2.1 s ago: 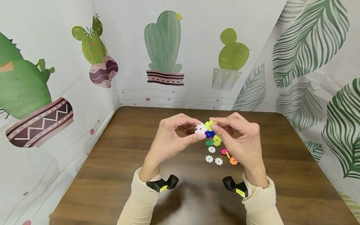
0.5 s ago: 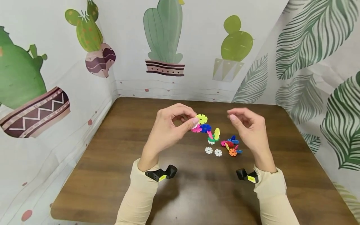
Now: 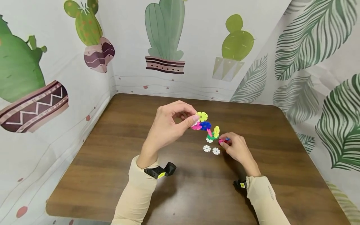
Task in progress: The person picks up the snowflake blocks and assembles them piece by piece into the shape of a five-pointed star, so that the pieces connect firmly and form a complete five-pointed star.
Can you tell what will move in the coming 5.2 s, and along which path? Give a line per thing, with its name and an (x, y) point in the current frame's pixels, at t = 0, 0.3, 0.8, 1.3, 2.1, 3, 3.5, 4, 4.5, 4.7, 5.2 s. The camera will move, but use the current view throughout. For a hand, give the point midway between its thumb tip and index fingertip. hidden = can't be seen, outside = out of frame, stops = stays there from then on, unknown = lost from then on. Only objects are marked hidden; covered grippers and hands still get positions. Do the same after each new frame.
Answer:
multicolored snowflake block chain: (205, 126) (205, 125) (205, 126) (205, 126) (210, 136) (209, 134) (211, 132) (219, 138) (222, 137) (220, 135) (220, 135)
pink, red and yellow block cluster: (223, 141) (224, 141) (228, 125) (223, 110) (215, 113) (219, 114) (216, 112) (216, 119) (214, 123) (214, 123) (211, 124)
left hand: (199, 118) (199, 118) (199, 118) (199, 119) (205, 127) (207, 125) (207, 124) (209, 116) (211, 124) (211, 125) (212, 127)
right hand: (222, 142) (222, 142) (230, 125) (227, 109) (221, 111) (225, 111) (221, 113) (222, 126) (220, 126) stops

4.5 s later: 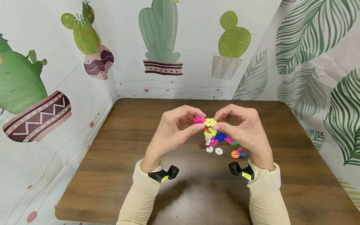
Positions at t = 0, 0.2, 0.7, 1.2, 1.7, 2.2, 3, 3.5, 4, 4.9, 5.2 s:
multicolored snowflake block chain: (217, 137) (215, 135) (215, 135) (208, 127) (204, 125) (204, 124) (202, 124) (204, 127) (206, 129) (208, 130) (210, 130)
pink, red and yellow block cluster: (205, 123) (206, 123) (203, 124) (194, 118) (190, 116) (189, 116) (187, 115) (191, 116) (194, 118) (195, 119) (197, 118)
white snowflake block: (209, 140) (209, 140) (209, 140) (209, 140) (209, 140) (211, 140) (221, 98) (208, 109) (210, 112) (216, 113) (221, 112)
left hand: (205, 124) (205, 125) (207, 127) (198, 120) (194, 117) (194, 116) (192, 117) (196, 119) (199, 122) (200, 122) (201, 121)
right hand: (215, 125) (215, 125) (213, 126) (224, 111) (214, 138) (212, 138) (228, 98) (215, 112) (212, 114) (210, 118) (214, 113)

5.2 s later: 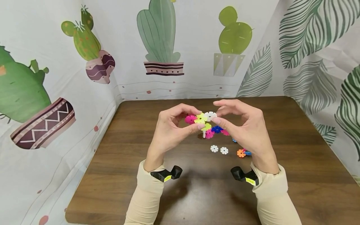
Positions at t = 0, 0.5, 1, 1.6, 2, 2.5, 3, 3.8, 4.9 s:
pink, red and yellow block cluster: (197, 119) (197, 131) (194, 128) (190, 125) (192, 125) (190, 122) (190, 122) (188, 123) (195, 129)
white snowflake block: (210, 116) (208, 122) (200, 117) (192, 116) (196, 115) (192, 112) (193, 112) (189, 111) (208, 118)
blue snowflake block cluster: (235, 141) (235, 141) (235, 141) (235, 141) (235, 141) (235, 141) (230, 136) (229, 125) (220, 96)
left hand: (202, 122) (205, 123) (200, 120) (194, 116) (196, 115) (194, 114) (194, 114) (192, 114) (204, 123)
right hand: (215, 113) (213, 121) (223, 110) (226, 127) (217, 140) (214, 145) (233, 138) (236, 125) (223, 108)

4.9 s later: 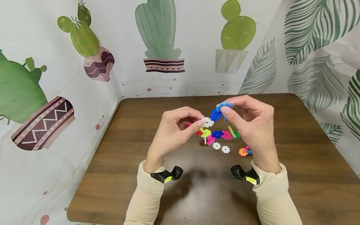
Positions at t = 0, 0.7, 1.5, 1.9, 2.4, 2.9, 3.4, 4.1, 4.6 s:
multicolored snowflake block chain: (213, 136) (211, 137) (212, 137) (210, 137) (211, 135) (218, 131) (218, 128) (214, 131) (205, 122)
pink, red and yellow block cluster: (196, 130) (194, 130) (196, 130) (195, 129) (199, 129) (206, 130) (211, 131) (200, 133) (190, 125)
white snowflake block: (208, 122) (208, 123) (210, 123) (209, 122) (209, 121) (212, 124) (210, 124) (206, 124) (195, 117)
blue snowflake block cluster: (220, 111) (215, 111) (216, 110) (214, 110) (214, 108) (212, 112) (209, 116) (201, 114) (184, 109)
left hand: (205, 124) (205, 125) (208, 123) (206, 122) (204, 119) (205, 113) (210, 118) (207, 114) (194, 109)
right hand: (225, 109) (221, 109) (218, 110) (219, 107) (217, 111) (218, 121) (216, 119) (231, 104) (239, 115)

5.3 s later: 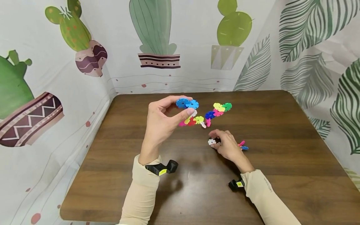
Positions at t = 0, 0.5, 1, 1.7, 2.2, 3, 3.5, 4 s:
multicolored snowflake block chain: (203, 119) (203, 119) (204, 120) (209, 122) (210, 124) (215, 119) (219, 115) (222, 113)
pink, red and yellow block cluster: (187, 122) (186, 122) (187, 123) (195, 124) (198, 125) (199, 122) (206, 117) (209, 114)
white snowflake block: (193, 113) (193, 113) (193, 114) hidden hidden (201, 114) hidden hidden
blue snowflake block cluster: (187, 104) (186, 103) (186, 104) (194, 108) (197, 109) (191, 105) (198, 107) (201, 101)
white snowflake block: (212, 142) (223, 123) (225, 100) (214, 110) (213, 108) (212, 106) (217, 109) (221, 105)
left hand: (192, 105) (190, 104) (192, 105) (200, 109) (202, 111) (196, 104) (185, 96) (225, 150)
right hand: (211, 141) (222, 122) (229, 98) (214, 110) (213, 110) (241, 105) (246, 102) (249, 99)

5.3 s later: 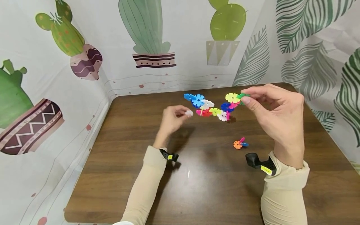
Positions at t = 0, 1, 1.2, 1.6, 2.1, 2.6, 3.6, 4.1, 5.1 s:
multicolored snowflake block chain: (217, 112) (206, 122) (206, 123) (206, 126) (206, 125) (211, 122) (209, 125) (210, 128) (204, 127)
pink, red and yellow block cluster: (203, 113) (195, 126) (194, 128) (193, 131) (194, 130) (198, 127) (194, 129) (195, 133) (187, 128)
white snowflake block: hidden hidden hidden hidden hidden hidden (196, 121) (194, 121) (189, 120)
blue snowflake block cluster: (195, 99) (181, 119) (180, 119) (181, 121) (182, 122) (187, 122) (188, 111) (192, 116) (179, 107)
white snowflake block: (208, 104) hidden hidden hidden hidden (198, 122) (203, 112) (207, 119) (193, 108)
white snowflake block: (189, 113) (199, 112) (198, 112) (198, 114) (199, 115) (209, 111) (217, 112) (212, 115) (208, 116)
left hand: (192, 114) (201, 112) (199, 112) (201, 115) (203, 117) (192, 107) (193, 115) (201, 120) (189, 108)
right hand: (246, 95) (223, 108) (223, 109) (221, 111) (220, 113) (232, 106) (240, 112) (235, 113) (236, 115)

